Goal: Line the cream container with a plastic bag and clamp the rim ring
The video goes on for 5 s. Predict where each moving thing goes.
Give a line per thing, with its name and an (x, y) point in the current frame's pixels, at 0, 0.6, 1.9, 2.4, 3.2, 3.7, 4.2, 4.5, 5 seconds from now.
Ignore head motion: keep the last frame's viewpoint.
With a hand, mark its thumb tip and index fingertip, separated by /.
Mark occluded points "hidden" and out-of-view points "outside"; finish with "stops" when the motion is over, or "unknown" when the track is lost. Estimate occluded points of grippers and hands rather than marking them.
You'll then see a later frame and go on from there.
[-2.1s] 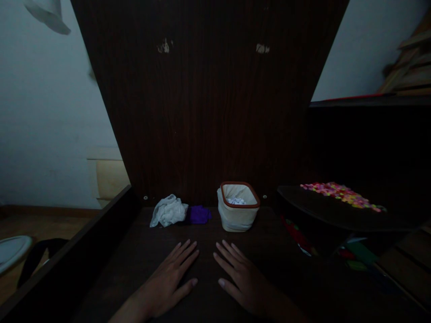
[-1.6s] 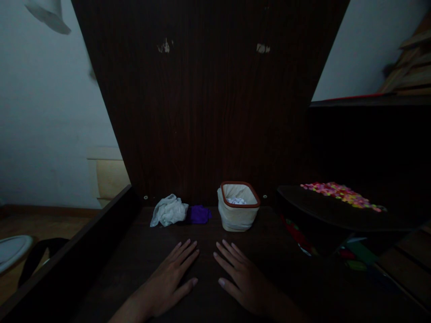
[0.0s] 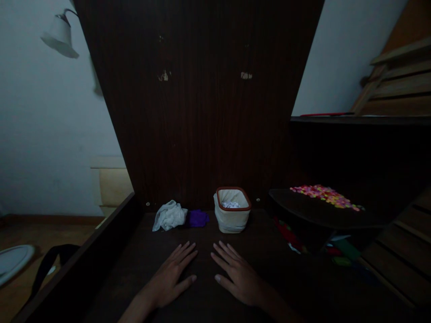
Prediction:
cream container: (232, 212) (232, 212) (230, 213) (230, 215) (219, 245) (214, 257) (207, 263) (204, 263) (203, 263)
brown rim ring: (233, 199) (233, 199) (232, 199) (232, 200) (220, 227) (214, 243) (207, 248) stops
white plastic bag with paper scraps: (232, 209) (232, 209) (229, 210) (229, 212) (217, 240) (213, 252) (207, 257) (203, 258) (203, 258)
left hand: (194, 279)/(200, 252) (195, 278)/(200, 252) (196, 278)/(200, 252) (195, 278)/(200, 252) (211, 262)/(196, 219) (213, 277)/(194, 217) (201, 283)/(185, 219) (196, 284)/(181, 218) (195, 300)/(181, 219)
right hand: (217, 280)/(209, 255) (223, 265)/(217, 258) (233, 212)/(230, 212) (234, 214)/(230, 212) (223, 247)/(220, 247) (215, 268)/(210, 274) (209, 280)/(199, 277) (213, 269)/(208, 224) (216, 295)/(208, 215)

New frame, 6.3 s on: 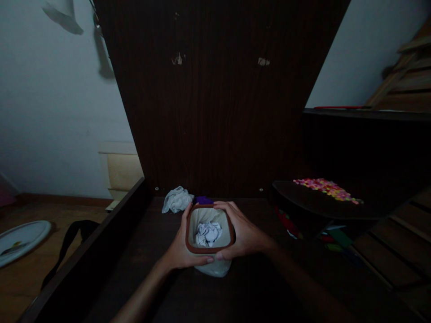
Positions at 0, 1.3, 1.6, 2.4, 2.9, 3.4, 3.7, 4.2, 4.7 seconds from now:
brown rim ring: (210, 229) (211, 226) (216, 215) (270, 245) stops
left hand: (213, 262)/(189, 202) (211, 260)/(188, 201) (211, 261)/(189, 201) (208, 261)/(186, 203) (208, 263)/(185, 203) (194, 281)/(179, 208) (180, 285)/(179, 230) (183, 254)/(189, 242) (170, 233)/(175, 216)
right hand: (218, 262)/(212, 211) (219, 254)/(216, 210) (224, 245)/(222, 200) (283, 275)/(267, 232) (284, 281)/(263, 234) (248, 267)/(240, 251) (232, 265)/(221, 267) (229, 266)/(223, 247) (233, 260)/(236, 236)

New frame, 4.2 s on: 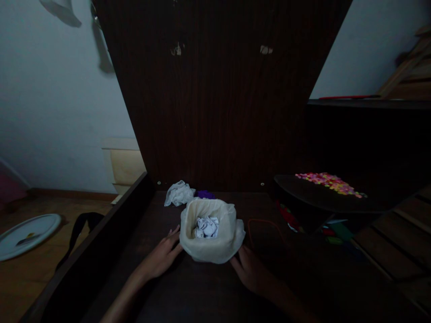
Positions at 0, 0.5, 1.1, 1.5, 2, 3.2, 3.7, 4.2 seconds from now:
white plastic bag with paper scraps: (211, 231) (211, 229) (213, 225) (217, 222) (213, 212) (206, 211) stops
left hand: (185, 244)/(190, 234) (172, 223)/(177, 208) (173, 225)/(168, 206) (170, 222)/(172, 214) (164, 208)/(171, 207) (170, 185)/(168, 196) (170, 210)/(173, 230) (186, 199)/(176, 181)
right hand: (229, 256)/(223, 239) (233, 251)/(236, 228) (246, 232)/(239, 224) (248, 224)/(253, 208) (248, 205)/(264, 181) (243, 197)/(238, 195) (235, 208)/(236, 223) (230, 194)/(226, 191)

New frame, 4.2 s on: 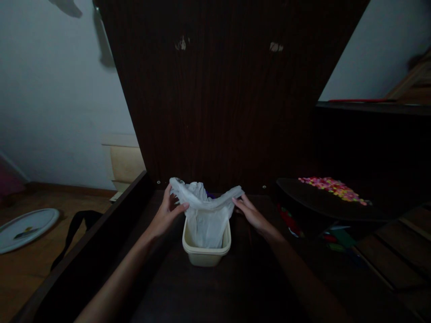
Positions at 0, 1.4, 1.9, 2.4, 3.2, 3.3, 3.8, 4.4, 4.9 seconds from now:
white plastic bag with paper scraps: (207, 216) (206, 196) (206, 212) (208, 201) (216, 193) (216, 193) (222, 200) (215, 211) (215, 212)
left hand: (186, 201)/(176, 182) (154, 152)/(160, 167) (178, 183)/(174, 195) unknown
right hand: (232, 198)/(227, 194) (245, 177)/(241, 175) (234, 189)/(233, 198) (216, 186)/(213, 179) (236, 163)/(225, 165) (241, 160)/(229, 162) (262, 176)/(268, 164) (223, 202)/(205, 187) (231, 195)/(228, 196)

